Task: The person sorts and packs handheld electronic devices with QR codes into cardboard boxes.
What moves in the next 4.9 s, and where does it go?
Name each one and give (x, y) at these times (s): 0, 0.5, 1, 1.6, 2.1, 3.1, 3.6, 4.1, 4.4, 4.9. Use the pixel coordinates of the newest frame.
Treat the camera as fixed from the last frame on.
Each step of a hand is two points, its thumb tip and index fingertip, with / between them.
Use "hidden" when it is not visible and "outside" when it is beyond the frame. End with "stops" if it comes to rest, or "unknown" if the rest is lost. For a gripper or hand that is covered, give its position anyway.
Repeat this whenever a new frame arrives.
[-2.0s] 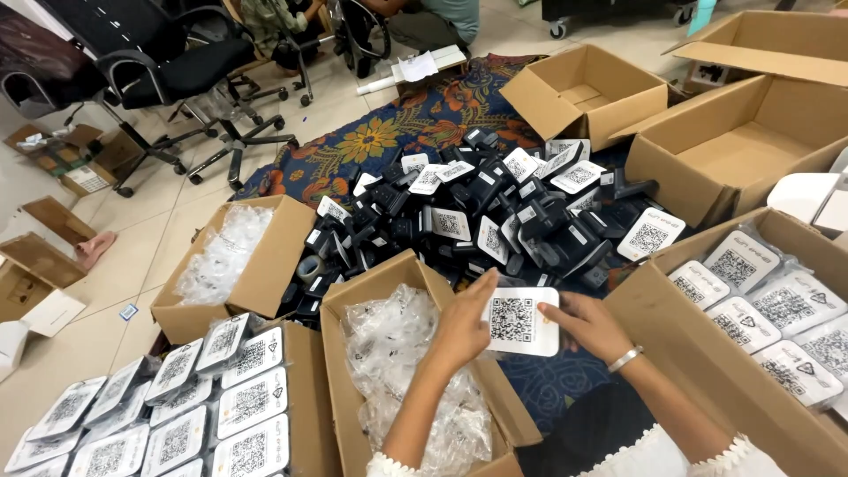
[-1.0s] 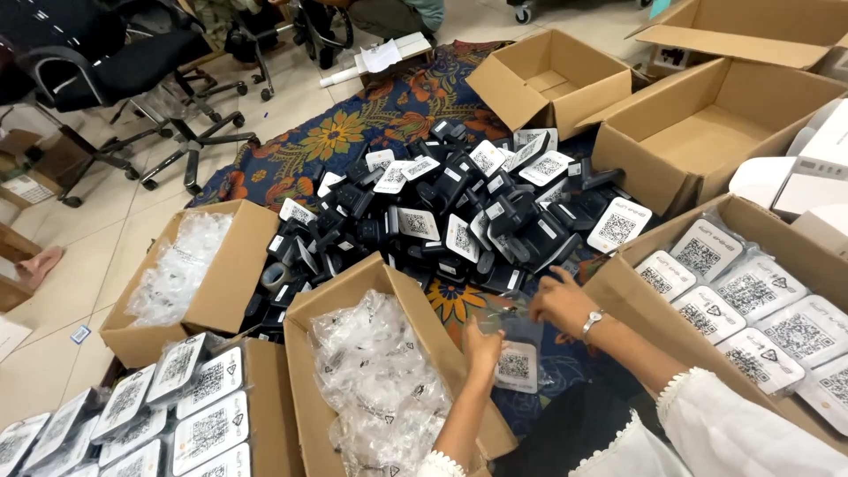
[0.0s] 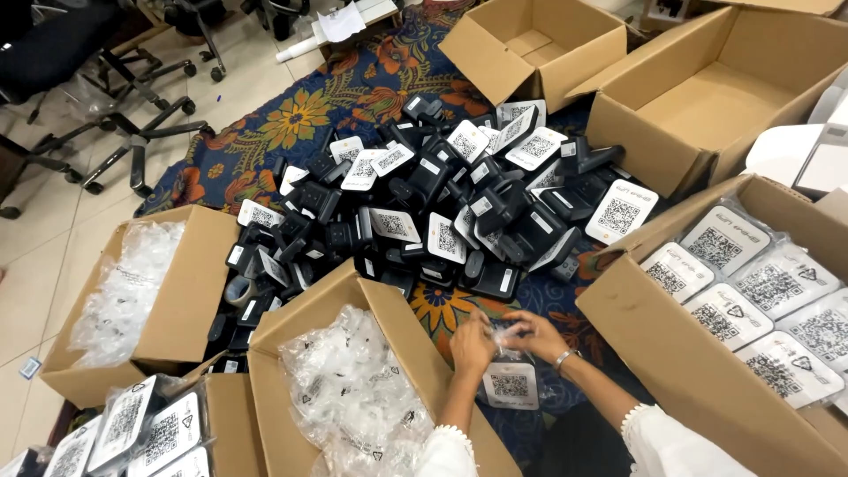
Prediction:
black QR code stand device with white face: (510, 386) (514, 387) (526, 319) (719, 237) (666, 263) stops
clear plastic bag: (509, 368) (514, 382) (530, 316) (723, 234) (672, 261) (663, 259) stops
clear plastic bag: hidden hidden hidden hidden hidden (415, 457) (413, 461) (407, 452) (398, 425) (423, 399)
left hand: (489, 334)/(484, 320) (516, 372)/(503, 352) (498, 332)/(497, 322) (666, 252)/(649, 221) (654, 286)/(652, 253) (396, 442)/(391, 426) (393, 461)/(393, 435) (392, 427)/(395, 423) (354, 405)/(356, 404) (369, 393)/(368, 394)
right hand: (504, 343)/(501, 319) (510, 345)/(505, 346) (542, 341)/(557, 308) (702, 260)/(718, 246) (659, 294)/(689, 251) (439, 463)/(419, 438) outside/(416, 469) (408, 419)/(399, 402) (422, 407)/(419, 357) (457, 358)/(450, 360)

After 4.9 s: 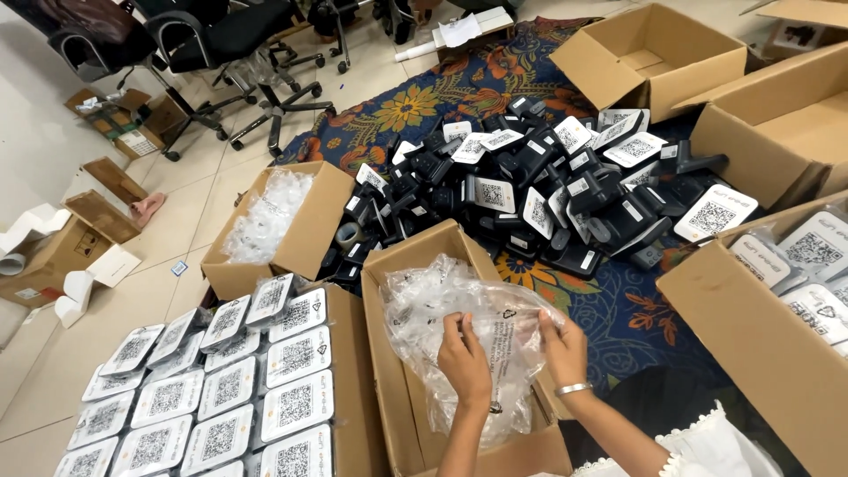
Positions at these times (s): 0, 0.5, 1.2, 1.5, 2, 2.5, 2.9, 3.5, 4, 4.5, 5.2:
black QR code stand device with white face: (578, 260) (578, 260) (578, 260) (578, 260) (566, 259) (595, 315) (599, 286) (508, 312) (496, 324) (552, 333) (592, 342)
clear plastic bag: (507, 338) (521, 324) (567, 330) (556, 320) (556, 297) (554, 300) (516, 307) (483, 338) (495, 333) (551, 319) (588, 327)
left hand: (466, 317)/(464, 319) (466, 311)/(449, 308) (542, 337)/(554, 318) (533, 313)/(537, 301) (531, 297)/(527, 286) (528, 306)/(540, 287) (485, 284)/(487, 270) (451, 294)/(462, 266) (523, 332)/(541, 295) (555, 273)/(556, 245) (560, 304)/(563, 278)
right hand: (541, 313)/(532, 317) (557, 284)/(551, 298) (590, 291)/(582, 305) (577, 303)/(585, 298) (564, 297)/(577, 257) (587, 341)/(604, 332) (607, 320)/(617, 285) (537, 308)/(526, 291) (530, 312)/(530, 304) (568, 295)/(571, 296) (608, 325)/(588, 312)

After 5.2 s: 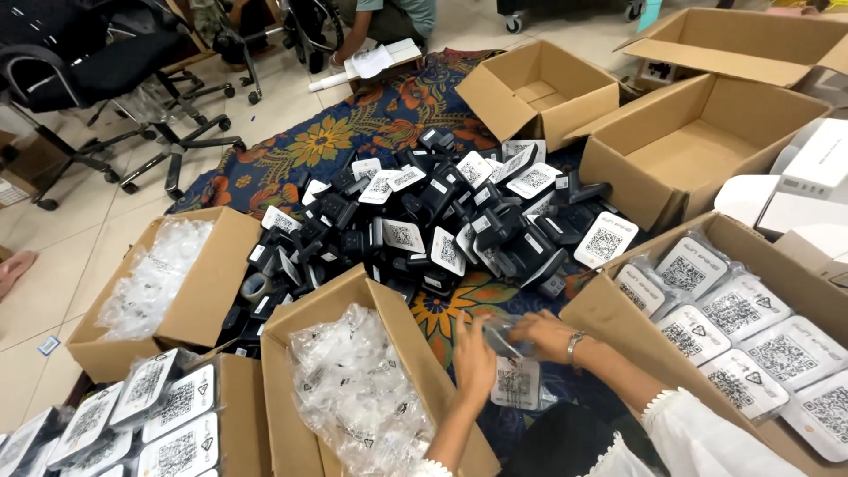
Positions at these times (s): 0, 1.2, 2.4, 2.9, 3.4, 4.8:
black QR code stand device with white face: (514, 382) (518, 376) (546, 314) (796, 278) (760, 287) (707, 310)
clear plastic bag: (511, 362) (518, 359) (553, 315) (801, 275) (766, 285) (707, 310)
left hand: (482, 342)/(483, 314) (490, 336)/(498, 334) (516, 329)/(520, 326) (727, 297)/(710, 272) (734, 328)/(716, 300) (467, 424)/(448, 407)
right hand: (531, 356)/(512, 345) (532, 340)/(523, 338) (563, 341)/(571, 332) (772, 310)/(821, 281) (735, 315)/(794, 286) (457, 419)/(427, 377)

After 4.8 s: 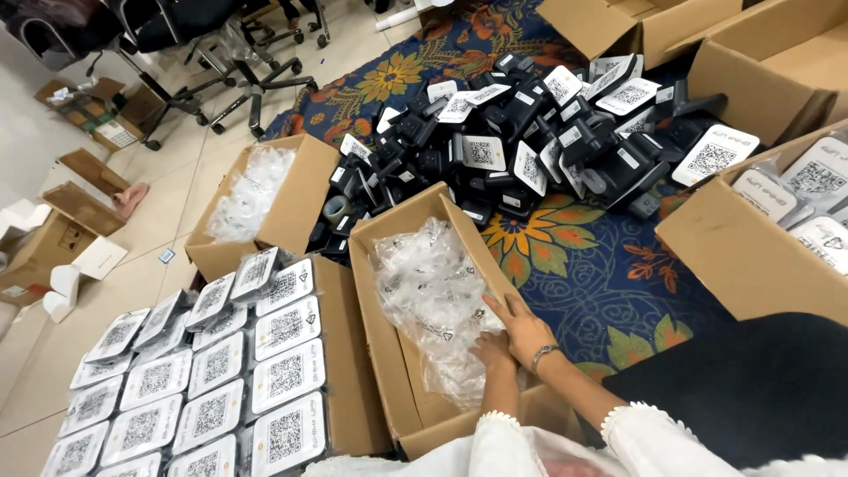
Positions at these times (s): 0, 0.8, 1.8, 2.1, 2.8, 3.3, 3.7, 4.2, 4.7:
clear plastic bag: (466, 355) (475, 341) (474, 294) (471, 291) (473, 272) (458, 284) (499, 257) (535, 241) (553, 247)
left hand: (520, 349)/(503, 334) (499, 313)/(490, 307) (466, 254)/(470, 263) (453, 262)/(462, 266) (436, 262)/(436, 256) (404, 263)/(406, 257) (489, 268)/(460, 243) (561, 281)/(567, 266) (557, 275)/(559, 263)
right hand: (513, 333)/(486, 292) (512, 323)/(503, 290) (493, 317)/(507, 290) (484, 284)/(496, 266) (516, 232)/(512, 241) (505, 268)/(503, 280) (541, 253)/(535, 274) (593, 251)/(583, 267) (632, 180)/(647, 199)

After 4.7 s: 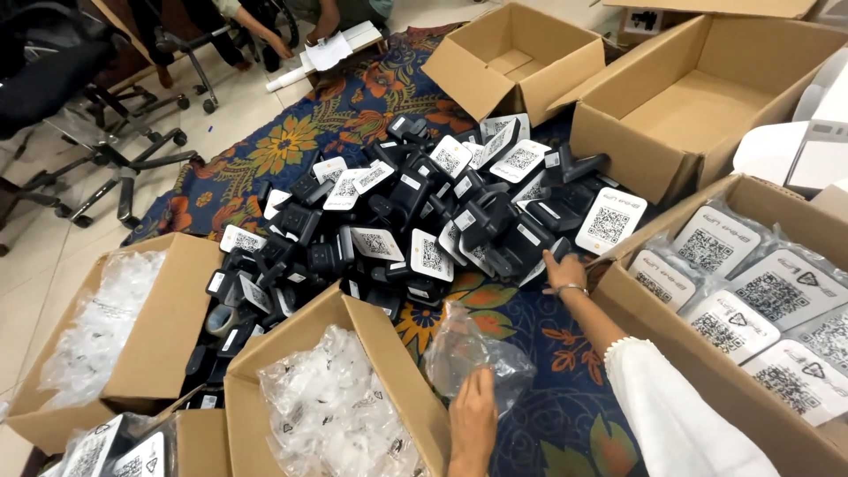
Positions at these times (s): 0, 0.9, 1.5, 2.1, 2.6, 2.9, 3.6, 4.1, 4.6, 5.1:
black QR code stand device with white face: (546, 262) (576, 410) (553, 418) (549, 462) (527, 465) (527, 465) (533, 469) (539, 467) (623, 355) (748, 315)
clear plastic bag: (474, 360) (510, 409) (518, 402) (546, 439) (526, 444) (527, 438) (531, 446) (539, 458) (628, 354) (748, 312)
left hand: (487, 386)/(486, 372) (484, 401)/(502, 366) (545, 461)/(566, 403) (533, 413)/(519, 378) (473, 391)/(477, 379) (467, 400)/(437, 350) (513, 403)/(514, 393) (538, 457)/(527, 422) (582, 364)/(577, 343) (732, 345)/(703, 304)
right hand: (543, 249)/(561, 264) (621, 433)/(599, 403) (585, 415)/(591, 396) (552, 419)/(549, 403) (573, 416)/(544, 395) (580, 384)/(586, 327) (526, 419)/(516, 388) (528, 405)/(525, 403) (635, 379)/(632, 347) (743, 343)/(764, 294)

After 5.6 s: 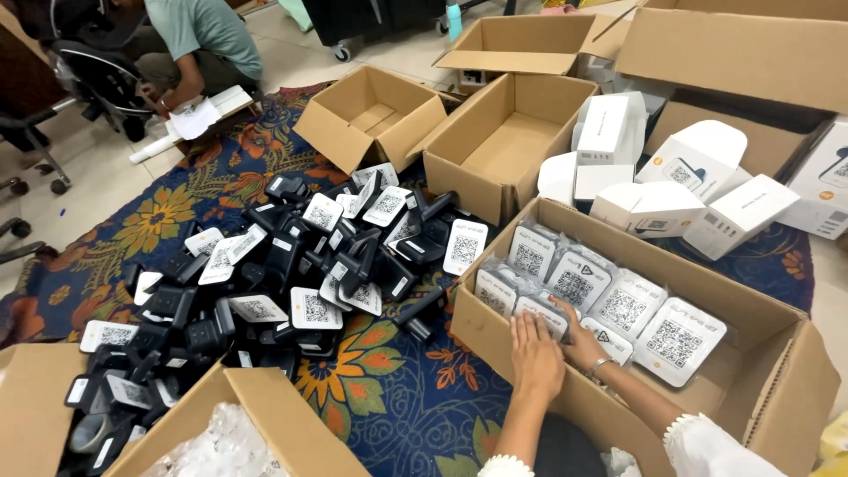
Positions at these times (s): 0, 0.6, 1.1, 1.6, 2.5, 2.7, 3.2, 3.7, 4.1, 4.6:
black QR code stand device with white face: (541, 318) (540, 336) stops
black QR code stand device with white face: (419, 314) (419, 314) (419, 314) (419, 314) (419, 314) (419, 314) (421, 325) (393, 412) (394, 402) (450, 406)
clear plastic bag: (543, 315) (541, 333) stops
clear plastic bag: hidden hidden outside outside (335, 406) (341, 404) (352, 425) (329, 442) (332, 441) (375, 461)
left hand: (556, 341)/(535, 314) (307, 458)/(298, 441) outside outside (362, 441)/(349, 427) (352, 429)/(347, 417) (353, 434)/(348, 429) (348, 434)/(348, 426) (353, 441)/(359, 424) (370, 444)/(378, 429)
right hand: (558, 345)/(556, 298) (411, 416)/(409, 410) outside outside (397, 412)/(392, 406) (427, 407)/(423, 397) (416, 355)/(433, 342) (425, 381)/(417, 418) (425, 404)/(418, 407) (489, 435)/(470, 413)

